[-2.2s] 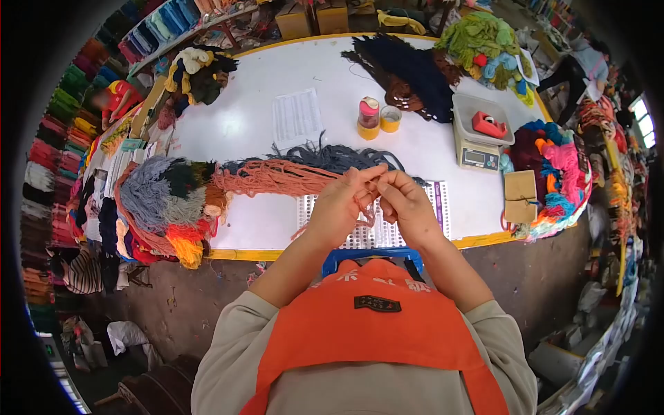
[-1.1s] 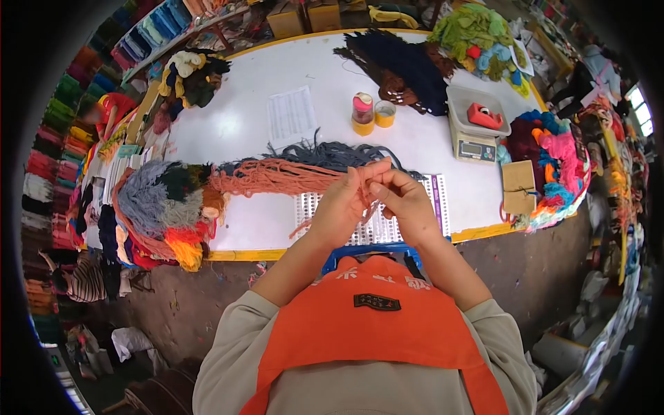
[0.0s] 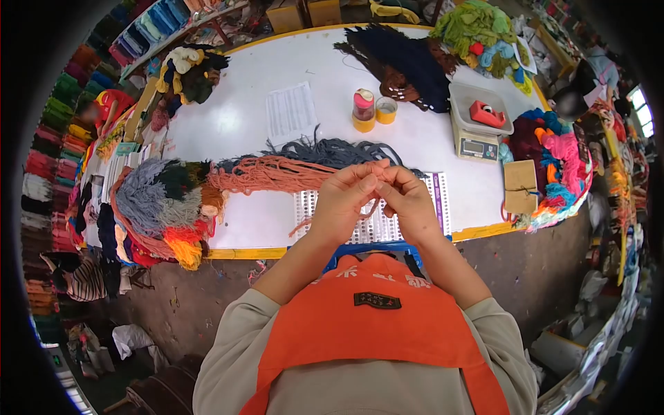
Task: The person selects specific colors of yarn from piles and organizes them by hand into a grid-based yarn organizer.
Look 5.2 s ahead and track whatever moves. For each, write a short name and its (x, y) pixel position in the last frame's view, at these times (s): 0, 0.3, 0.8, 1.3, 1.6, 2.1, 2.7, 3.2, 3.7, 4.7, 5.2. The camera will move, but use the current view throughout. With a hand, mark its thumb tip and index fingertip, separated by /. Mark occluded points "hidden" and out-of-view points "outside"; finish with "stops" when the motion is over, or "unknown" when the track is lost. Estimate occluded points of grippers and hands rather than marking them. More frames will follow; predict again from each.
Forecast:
thin bunch of loose salmon yarn strands: (370, 199) (371, 191) (380, 195) (315, 190) (374, 187) (376, 189) (380, 182) (350, 166) (360, 157) (359, 188) (361, 189)
left hand: (366, 173)/(381, 167) (361, 166)/(373, 171) (214, 169)/(214, 171) (291, 167)/(298, 165) (415, 176)/(416, 178) (416, 179)/(415, 181) (425, 182)/(429, 180) (324, 138)/(326, 142) (347, 140)/(372, 138) (336, 169)/(366, 163) (345, 170)/(374, 166)
right hand: (378, 182)/(377, 182) (389, 179)/(385, 180) (538, 191)/(534, 196) (491, 176)/(487, 177) (422, 174)/(423, 174) (425, 175)/(425, 167) (425, 176)/(422, 169) (422, 172)/(421, 173) (399, 167)/(399, 158) (372, 178)/(369, 180) (367, 187)/(366, 184)

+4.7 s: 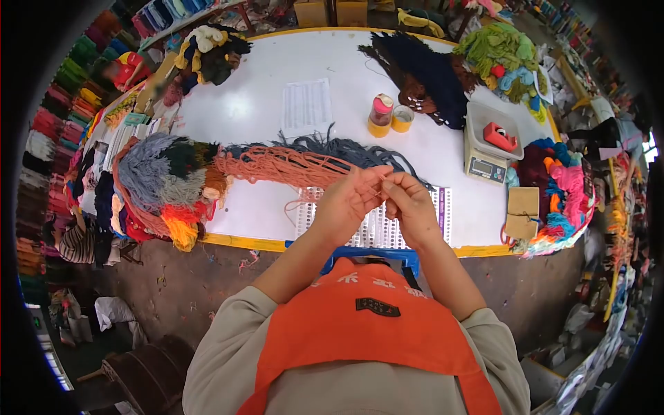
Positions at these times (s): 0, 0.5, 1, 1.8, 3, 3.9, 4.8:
thin bunch of loose salmon yarn strands: (376, 191) (378, 192) (384, 190) (394, 191) (425, 191) (433, 188) (353, 176)
left hand: (355, 169)/(386, 168) (365, 171)/(393, 171) (380, 173)/(401, 170) (366, 160)/(393, 162) (429, 193)/(429, 196) (431, 186)/(434, 185) (321, 141)/(326, 148)
right hand: (390, 183)/(386, 185) (384, 191)/(383, 189) (391, 185)/(387, 185) (403, 182)/(398, 188) (438, 190)/(438, 190) (438, 190)/(436, 185) (434, 187)/(434, 185)

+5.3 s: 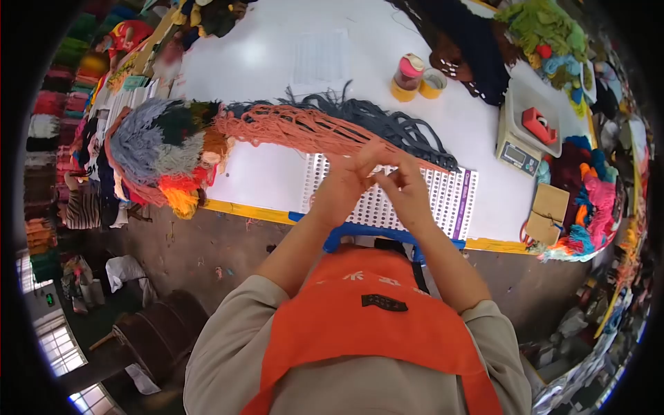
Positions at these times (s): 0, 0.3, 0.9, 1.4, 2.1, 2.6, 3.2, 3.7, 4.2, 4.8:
salmon yarn skein: (111, 158) (111, 158) (111, 158) (109, 128) (128, 178) (287, 250) (307, 236) (304, 197) (306, 227) (281, 243)
thin bunch of loose salmon yarn strands: (371, 174) (317, 195) (336, 194) (256, 201) hidden hidden hidden hidden hidden hidden
left hand: (328, 148)/(378, 143) (304, 196)/(335, 183) (124, 186)/(123, 181) (110, 132)/(111, 131) (123, 176)/(128, 170) (290, 259)/(281, 233) (295, 217)/(306, 215) (249, 187)/(262, 182) (276, 251)/(273, 236) (266, 220)/(327, 217)
right hand: (378, 178)/(383, 162) (326, 201)/(325, 207) (429, 153)/(422, 153) (287, 169)/(269, 165) (135, 198)/(132, 172) (302, 265)/(301, 258) (336, 244)/(337, 225) (361, 199)/(365, 178) (357, 231)/(369, 165) (298, 239)/(302, 231)

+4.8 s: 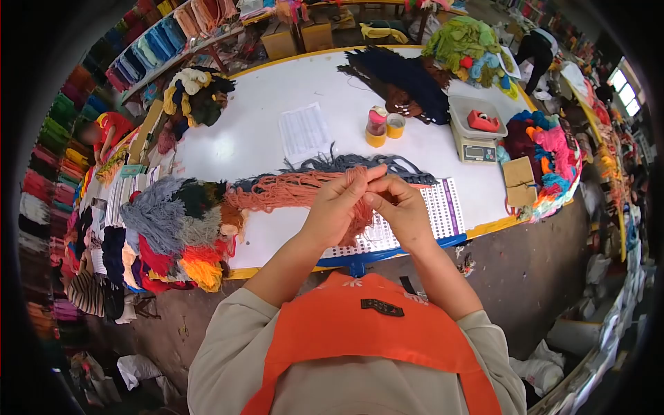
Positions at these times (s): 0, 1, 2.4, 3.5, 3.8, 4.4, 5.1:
salmon yarn skein: (358, 202) (396, 229) (364, 197) (385, 183) (401, 179) (412, 176) (404, 180)
white perforated yarn organizer card: (386, 224) (386, 224) (386, 224) (386, 224) (397, 232) stops
left hand: (357, 172)/(382, 172) (402, 212)/(408, 208) (356, 171)/(362, 169) (408, 182)/(410, 185) (440, 182)/(440, 185) (442, 183)/(440, 187) (443, 190)/(441, 192)
right hand: (367, 197)/(368, 192) (413, 220)/(412, 218) (413, 204)/(415, 206) (463, 176)/(464, 176) (447, 180)/(447, 181) (448, 180)/(445, 175) (448, 181)/(445, 176)

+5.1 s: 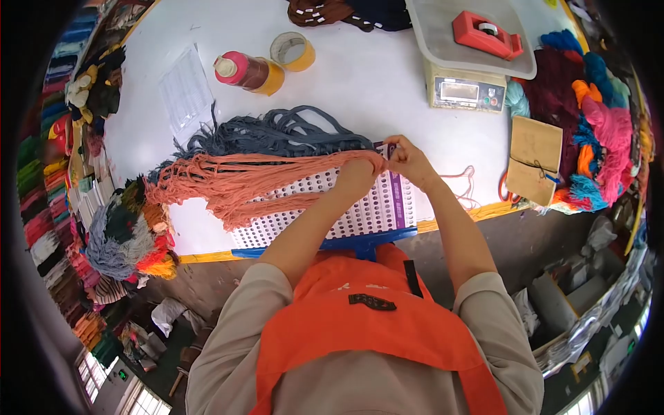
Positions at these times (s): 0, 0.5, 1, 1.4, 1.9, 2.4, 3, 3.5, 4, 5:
salmon yarn skein: (285, 187) (235, 188) (264, 229) (249, 247) (243, 259) (183, 200) (125, 114) (144, 118) stops
blue-grey yarn skein: (107, 247) (107, 247) (107, 247) (107, 247) (107, 247) (107, 247) (107, 247) (107, 247) (100, 261) (168, 271)
white perforated yarn organizer card: (327, 205) (323, 201) (310, 203) stops
left hand: (379, 169)/(377, 171) (180, 161)/(188, 163) (210, 330)/(251, 333) (211, 369)/(208, 357) (205, 355)/(204, 357) (99, 287)/(101, 281) (99, 193)/(93, 188) (84, 270)/(80, 270) (80, 265)/(80, 264) (147, 313)/(133, 309)
right hand: (387, 160)/(385, 146) (384, 150)/(387, 148) (222, 294)/(199, 270) (201, 317)/(198, 313) (196, 333)/(196, 328) (175, 286)/(171, 274) (249, 258)/(254, 243) (239, 257)/(241, 247) (220, 263)/(222, 252) (151, 327)/(137, 327)

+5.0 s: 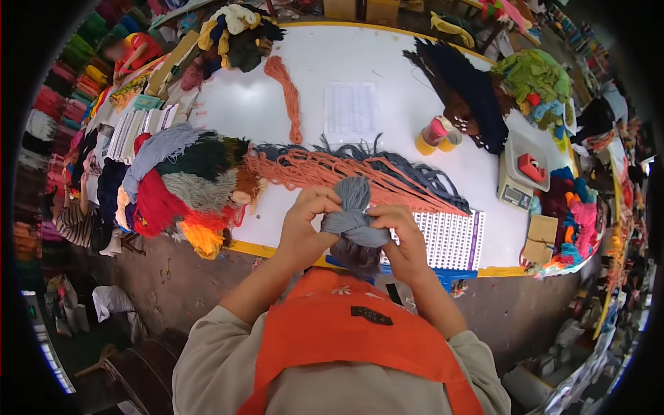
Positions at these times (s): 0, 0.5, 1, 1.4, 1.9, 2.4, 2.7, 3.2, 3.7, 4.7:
blue-grey yarn skein: (354, 216) (346, 215) (344, 230) (337, 207) (260, 210) (250, 214) (275, 202) (290, 214) (282, 220) (270, 218)
long spread of threaded salmon yarn: (332, 174) (332, 174) (332, 174) (332, 174) (332, 174) (332, 174) (332, 174) (362, 181) (345, 176) (267, 199)
left hand: (335, 234)/(342, 214) (337, 217)/(343, 192) (339, 245)/(339, 217) (235, 267)/(282, 262) (227, 168)/(250, 150) (208, 165)/(229, 150) (232, 190)/(249, 195) (262, 211)/(275, 218) (274, 219)/(280, 227) (258, 229)/(273, 206)
right hand: (379, 239)/(373, 226) (377, 235)/(366, 211) (346, 239)/(342, 206) (405, 181)/(396, 167) (278, 223)/(264, 224) (318, 240)/(311, 236) (378, 212)/(375, 207) (418, 199)/(413, 194) (341, 193)/(336, 185) (272, 226)/(271, 224)

